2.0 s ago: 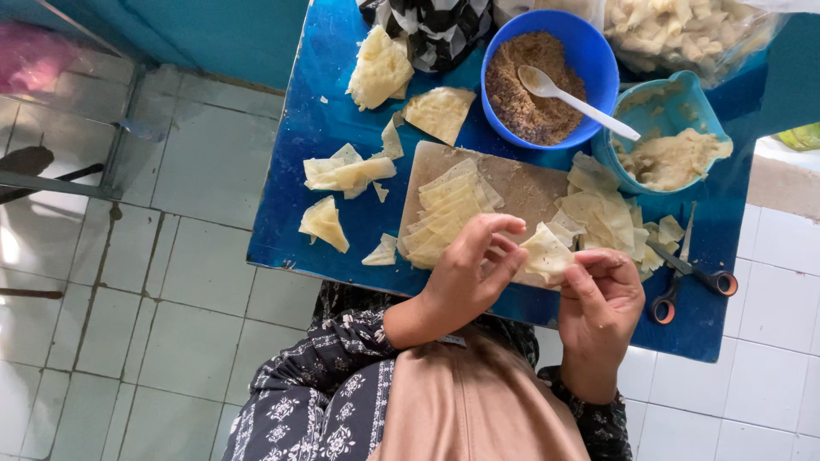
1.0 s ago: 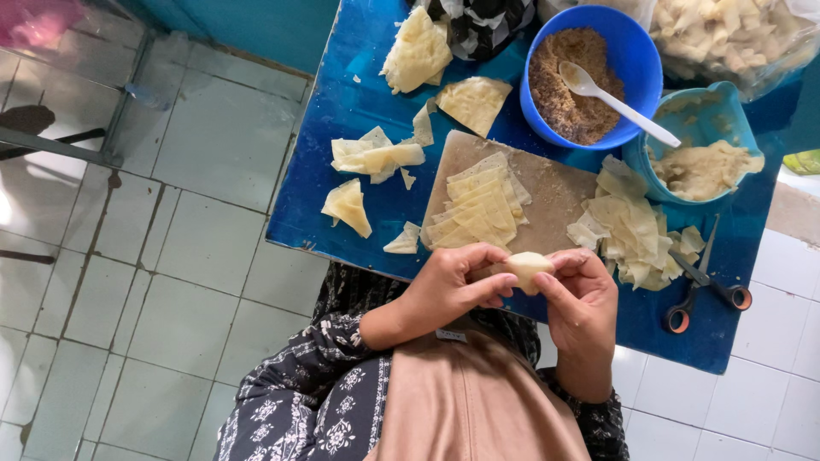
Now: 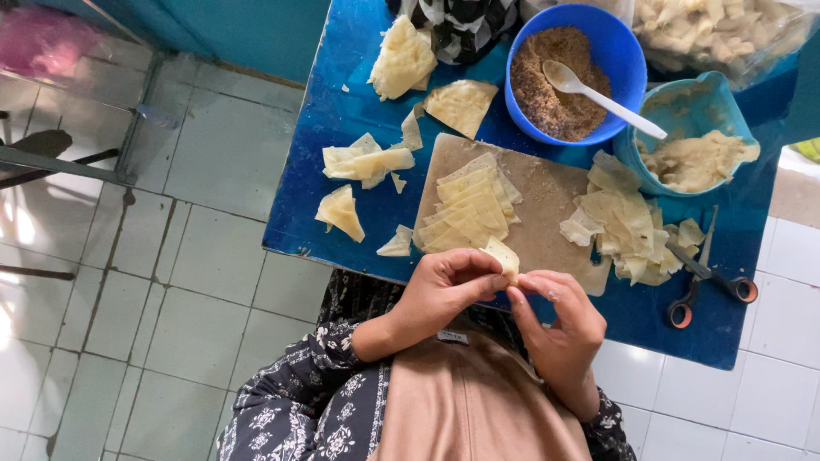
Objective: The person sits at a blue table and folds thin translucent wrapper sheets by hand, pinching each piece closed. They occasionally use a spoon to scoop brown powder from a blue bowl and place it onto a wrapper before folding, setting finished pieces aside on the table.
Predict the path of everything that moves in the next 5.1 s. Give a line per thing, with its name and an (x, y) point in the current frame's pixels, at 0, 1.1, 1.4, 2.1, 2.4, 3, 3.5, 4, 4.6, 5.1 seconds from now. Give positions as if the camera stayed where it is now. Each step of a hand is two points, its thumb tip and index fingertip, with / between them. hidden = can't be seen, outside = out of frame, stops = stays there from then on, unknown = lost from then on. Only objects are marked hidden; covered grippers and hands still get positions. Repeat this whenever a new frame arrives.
pale yellow wrapper sheet: (502, 260) (500, 261) (503, 270) (504, 261) (498, 268) (506, 264) (486, 257) (460, 245) stops
left hand: (499, 282)/(508, 274) (495, 285)/(492, 272) (491, 280)/(481, 273) (480, 280)/(474, 269) (480, 272)/(476, 261) (479, 275)/(484, 235) (476, 271)/(478, 228) (442, 265)/(453, 249) (404, 206)/(401, 197) (412, 205)/(406, 193)
right hand: (514, 288)/(527, 277) (512, 282)/(514, 274) (527, 281)/(522, 274) (515, 284)/(511, 281) (524, 279)/(507, 269) (529, 278)/(548, 242) (517, 268)/(539, 228) (480, 245)/(493, 212) (670, 186)/(694, 156) (685, 185)/(716, 175)

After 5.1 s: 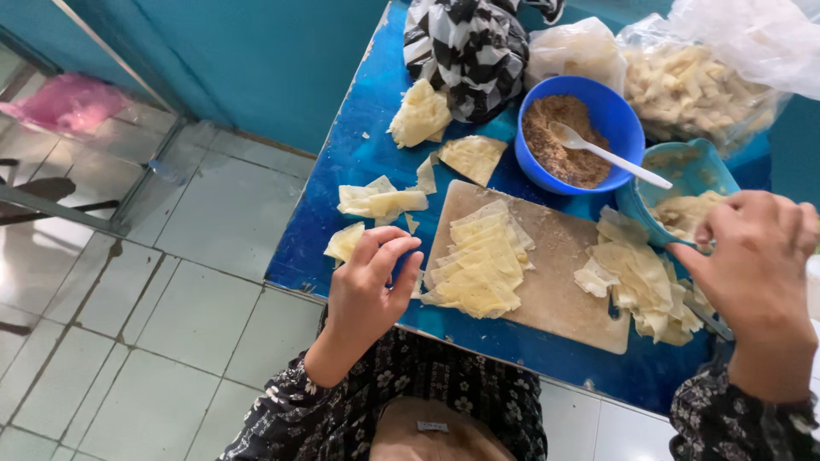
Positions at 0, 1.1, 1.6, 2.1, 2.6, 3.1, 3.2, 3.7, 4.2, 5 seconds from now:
left hand: (419, 256)/(414, 244) (461, 320)/(468, 301) (448, 318)/(461, 295) (448, 315)/(461, 295) (459, 318)/(464, 302) (464, 325)/(472, 304) (463, 324)/(472, 303) (464, 327)/(472, 304) (470, 313)/(478, 273) (471, 318)/(476, 276)
right hand: (681, 256)/(709, 247) (534, 296)/(491, 266) (677, 264)/(690, 236) (660, 250)/(678, 232) (542, 302)/(481, 278) (560, 263)/(528, 229) (562, 277)/(515, 232) (566, 262)/(535, 221) (547, 297)/(501, 263) (551, 289)/(509, 257)

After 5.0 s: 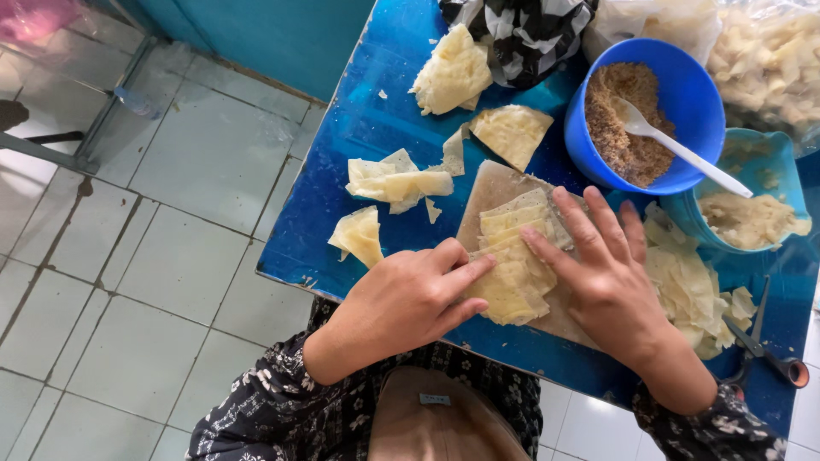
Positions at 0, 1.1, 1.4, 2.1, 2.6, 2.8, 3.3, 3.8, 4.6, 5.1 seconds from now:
pale yellow wrapper sheet: (507, 295) (507, 295) (507, 295) (507, 295) (507, 295) (507, 295) (507, 295) (507, 295) (495, 279) (494, 279)
left hand: (485, 307)/(494, 261) (471, 300)/(482, 251) (472, 298)/(482, 250) (478, 303)/(487, 254) (484, 306)/(491, 257) (486, 308)/(492, 259) (485, 307)/(492, 258) (479, 295)/(486, 246) (466, 239)/(464, 222) (468, 237)/(449, 230)
right hand: (566, 273)/(527, 237) (687, 252)/(707, 216) (692, 239)/(702, 230) (657, 253)/(695, 245) (574, 241)/(529, 198) (578, 236)/(563, 193) (574, 235)/(545, 181) (701, 255)/(710, 199) (515, 283)/(527, 246) (516, 283)/(531, 241)

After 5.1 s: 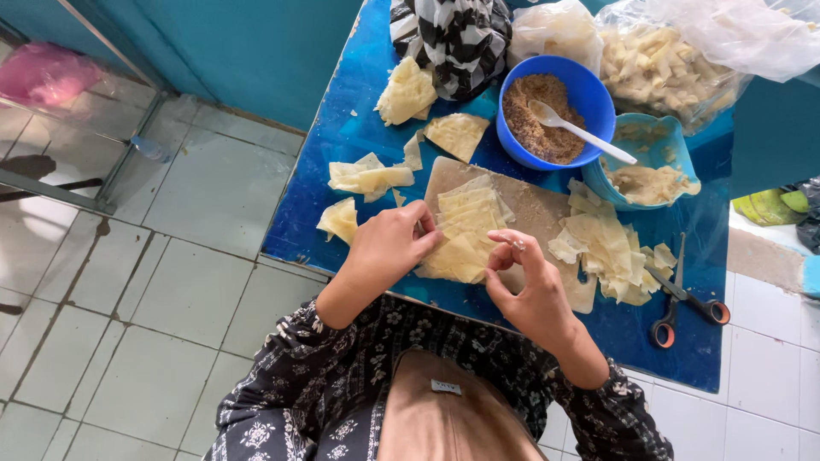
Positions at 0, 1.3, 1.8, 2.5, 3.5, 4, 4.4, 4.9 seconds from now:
white plastic spoon: (580, 132) (577, 120) (602, 133) (613, 157) (624, 169) (562, 303) (533, 300) (564, 148)
pale yellow wrapper sheet: (456, 257) (527, 268) (527, 268) (527, 268) (527, 268) (527, 268) (522, 266) (528, 272)
left hand: (442, 235)/(426, 232) (485, 286)/(481, 275) (493, 276)/(489, 274) (497, 268)/(492, 258) (500, 274)/(508, 248) (495, 264)/(507, 242) (493, 281)/(509, 246) (504, 276)/(523, 252)
right hand: (487, 271)/(493, 232) (588, 129)/(576, 125) (628, 138)/(607, 139) (645, 168)/(627, 160) (672, 183)/(653, 176) (603, 329)/(588, 310) (554, 348)/(553, 329) (591, 163)/(624, 127)

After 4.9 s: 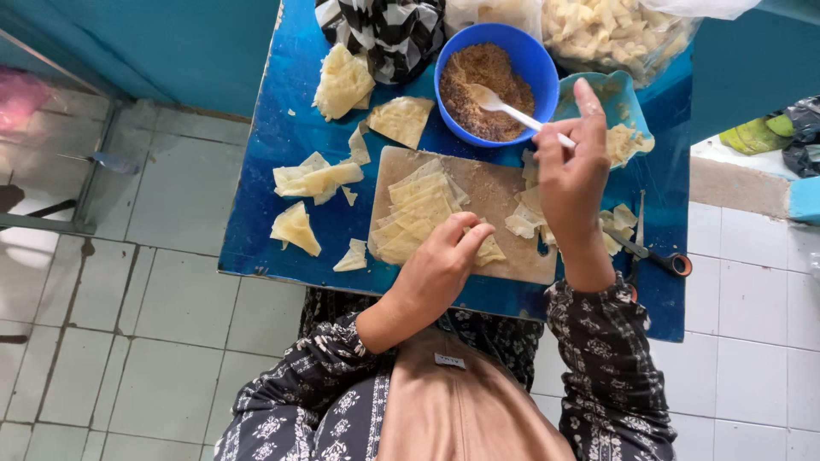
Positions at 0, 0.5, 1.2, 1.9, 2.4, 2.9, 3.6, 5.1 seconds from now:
pale yellow wrapper sheet: (489, 250) (483, 247) (480, 242) (482, 238) (481, 235) (485, 248) hidden hidden
left hand: (474, 251)/(489, 225) (470, 262)/(473, 245) (469, 265)/(469, 249) (465, 259)/(468, 250) (470, 257)/(466, 248) (484, 263)/(472, 252) (475, 257)/(478, 251) (394, 232)/(391, 219)
right hand: (547, 126)/(578, 83) (500, 266)/(511, 264) (488, 261)/(496, 246) (488, 252)/(494, 251) (485, 257)/(489, 246) (490, 268)/(494, 259) (495, 262)/(496, 248) (633, 117)/(635, 111)

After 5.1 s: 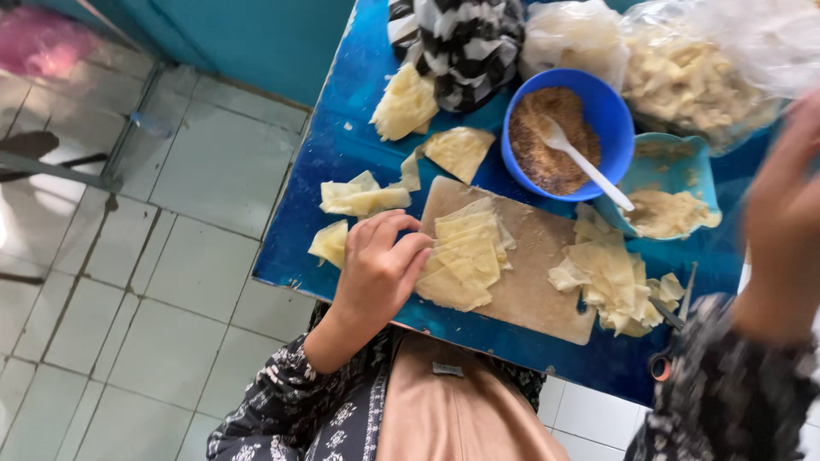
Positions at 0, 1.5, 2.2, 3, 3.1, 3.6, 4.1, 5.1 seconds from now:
white plastic spoon: (582, 160) (589, 142) (605, 130) (628, 179) (630, 189) (571, 317) (586, 289) (587, 140)
pale translucent wrapper sheet: hidden (548, 292) (532, 291) stops
left hand: (427, 253)/(427, 240) (514, 292)/(517, 288) (506, 286)/(527, 265) (504, 287)/(518, 262) (504, 288)/(518, 262) (501, 287)/(519, 255) (510, 285)/(528, 255) (519, 303)/(510, 294)
right hand: (702, 183)/(707, 178) (617, 157)/(642, 166) (655, 135)/(631, 130) (681, 197)/(659, 187) (690, 220)/(668, 208) (615, 345)/(606, 327) (638, 317)/(624, 299) (549, 295)/(551, 286)

